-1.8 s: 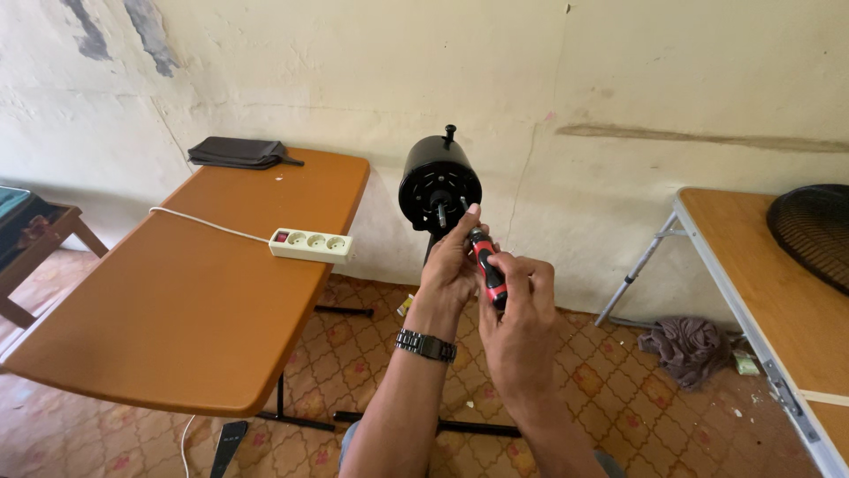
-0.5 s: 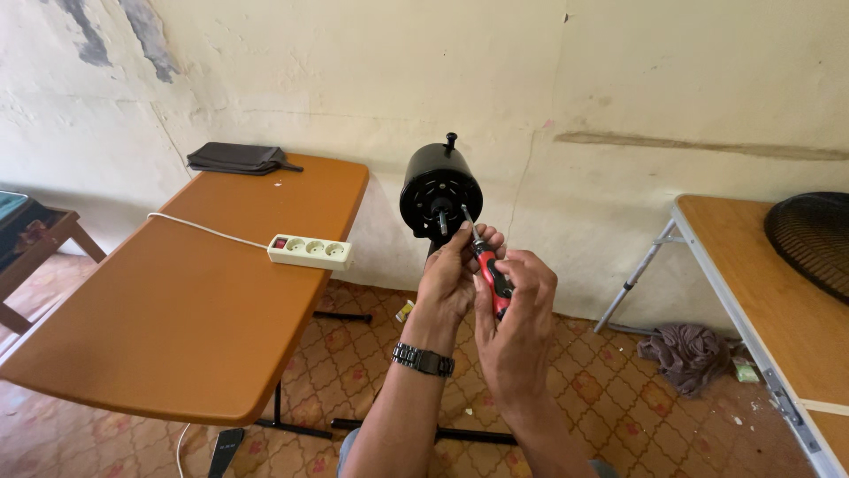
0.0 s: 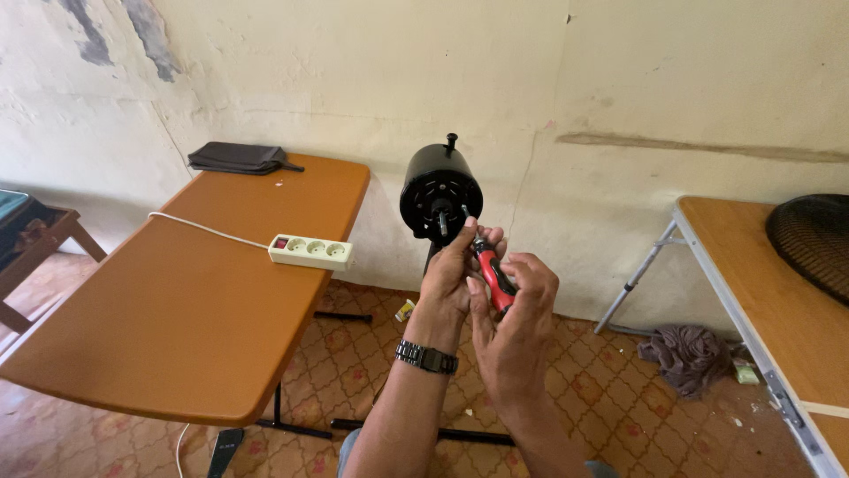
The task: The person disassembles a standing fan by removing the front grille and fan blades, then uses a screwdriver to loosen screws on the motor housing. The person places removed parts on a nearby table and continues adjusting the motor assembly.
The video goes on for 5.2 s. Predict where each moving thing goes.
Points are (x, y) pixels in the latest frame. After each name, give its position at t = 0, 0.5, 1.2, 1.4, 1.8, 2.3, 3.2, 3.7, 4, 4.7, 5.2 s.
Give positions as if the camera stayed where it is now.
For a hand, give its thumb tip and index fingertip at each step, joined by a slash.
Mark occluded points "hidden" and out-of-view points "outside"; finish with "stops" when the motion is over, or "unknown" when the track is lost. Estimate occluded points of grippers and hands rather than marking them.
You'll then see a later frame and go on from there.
left hand: (469, 222)/(482, 234) (474, 218)/(479, 229) (458, 210)/(474, 217) (458, 210)/(470, 215) (461, 208)/(469, 213) (457, 210)/(466, 217) (454, 211)/(462, 217) stops
right hand: (475, 283)/(507, 265) (480, 288)/(500, 265) (484, 290)/(499, 260) (484, 293)/(498, 260) (484, 296)/(496, 262) (485, 292)/(492, 258) (477, 284)/(499, 265) (484, 298)/(493, 266) (480, 289)/(500, 266) stops

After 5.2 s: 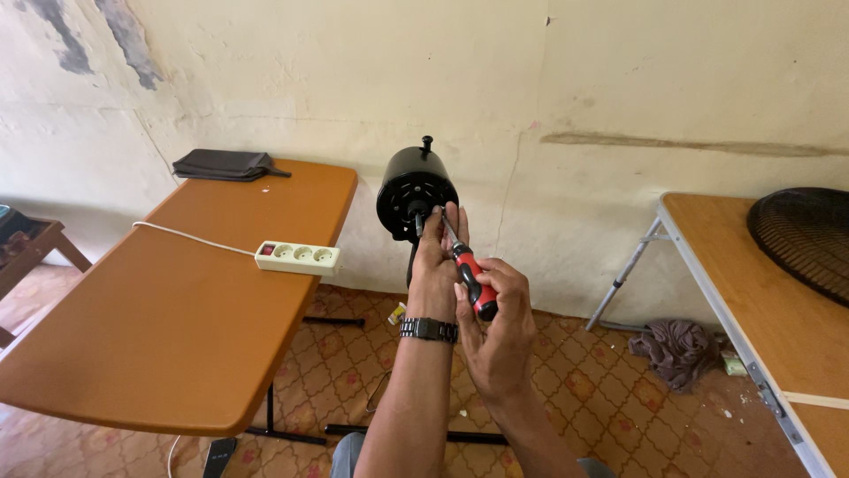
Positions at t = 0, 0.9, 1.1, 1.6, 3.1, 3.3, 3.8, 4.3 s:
red and black screwdriver: (467, 266) (489, 294) (514, 309) (638, 339) outside outside outside outside
small silver screw: (442, 210) (451, 228) (472, 234) hidden hidden hidden hidden outside
left hand: (439, 210)/(443, 214) (444, 226)/(449, 227) (469, 230)/(472, 232) (595, 258)/(598, 263) outside outside outside outside
right hand: (459, 288)/(483, 273) (483, 318)/(510, 305) (509, 334)/(540, 327) (624, 372)/(664, 378) outside outside outside outside

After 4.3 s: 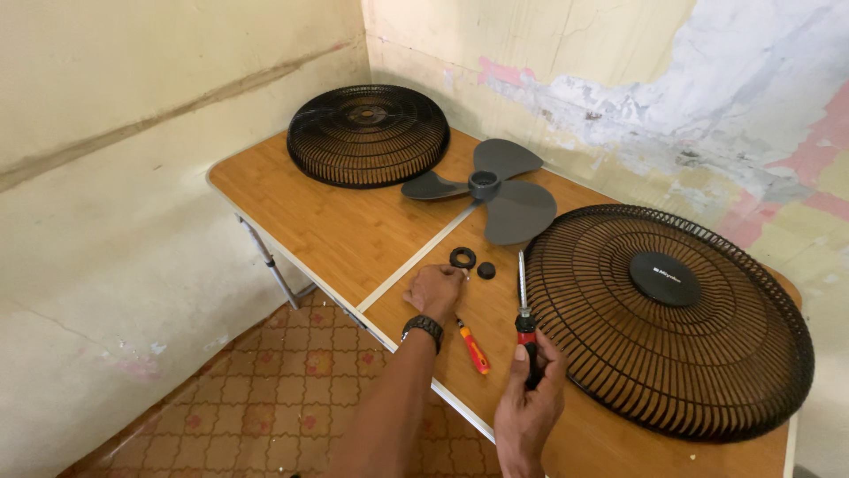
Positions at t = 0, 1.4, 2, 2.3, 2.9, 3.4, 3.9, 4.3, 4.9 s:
red and black screwdriver: (527, 328) (166, 438) outside outside outside outside outside outside outside
left hand: (462, 272)/(459, 275) (94, 358)/(129, 340) outside outside outside outside outside outside outside
right hand: (522, 350)/(536, 336) outside/(192, 430) outside outside outside outside outside outside outside

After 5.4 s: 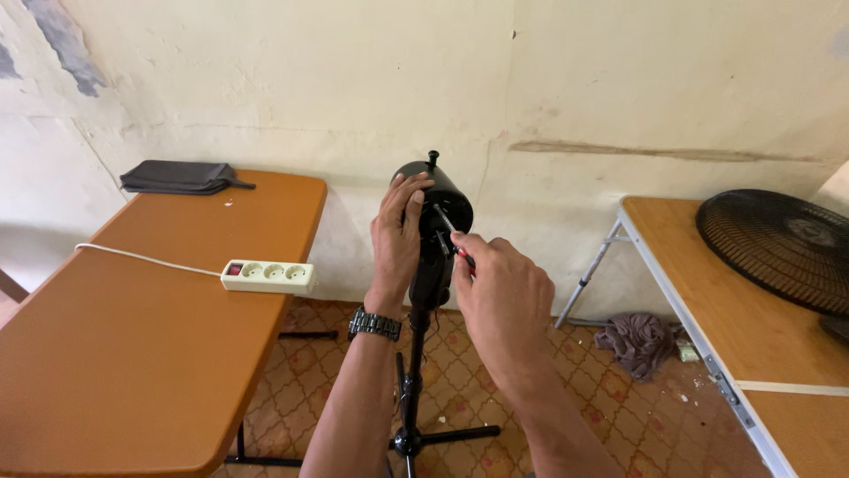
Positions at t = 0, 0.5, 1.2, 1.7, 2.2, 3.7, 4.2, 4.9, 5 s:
left hand: (418, 191)/(429, 184) (419, 197)/(429, 183) (426, 213)/(427, 203) (422, 217)/(424, 205) stops
right hand: (461, 257)/(462, 238) (460, 264)/(482, 243) (462, 276)/(490, 257) (461, 281)/(486, 261) (465, 279)/(488, 255) (455, 277)/(486, 257) (461, 273)/(485, 252) (458, 280)/(493, 251) (466, 277)/(488, 253)

